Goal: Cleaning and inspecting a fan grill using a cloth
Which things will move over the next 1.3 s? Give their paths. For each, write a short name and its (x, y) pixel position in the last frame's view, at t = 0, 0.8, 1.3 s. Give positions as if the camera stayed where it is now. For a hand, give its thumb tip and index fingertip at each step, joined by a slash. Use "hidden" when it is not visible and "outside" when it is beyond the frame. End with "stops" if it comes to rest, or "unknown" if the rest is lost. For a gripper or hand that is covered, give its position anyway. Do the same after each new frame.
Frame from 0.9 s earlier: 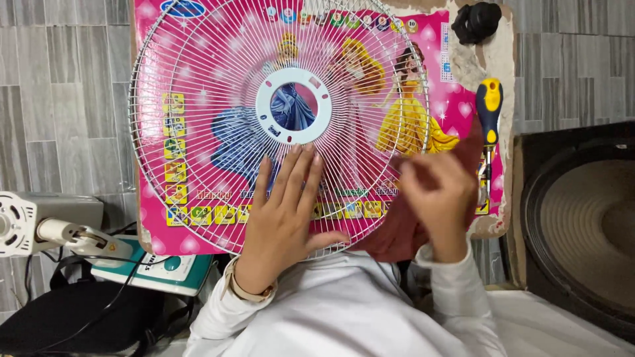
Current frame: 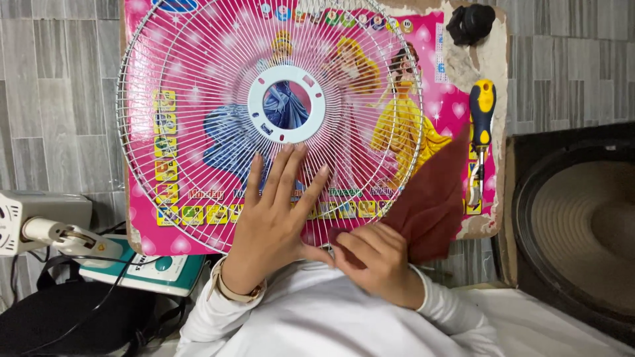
left hand: (348, 262)/(327, 164) (349, 239)/(311, 158) (351, 245)/(312, 157)
right hand: (346, 240)/(346, 234) (379, 219)/(385, 213) (386, 190)/(389, 183)

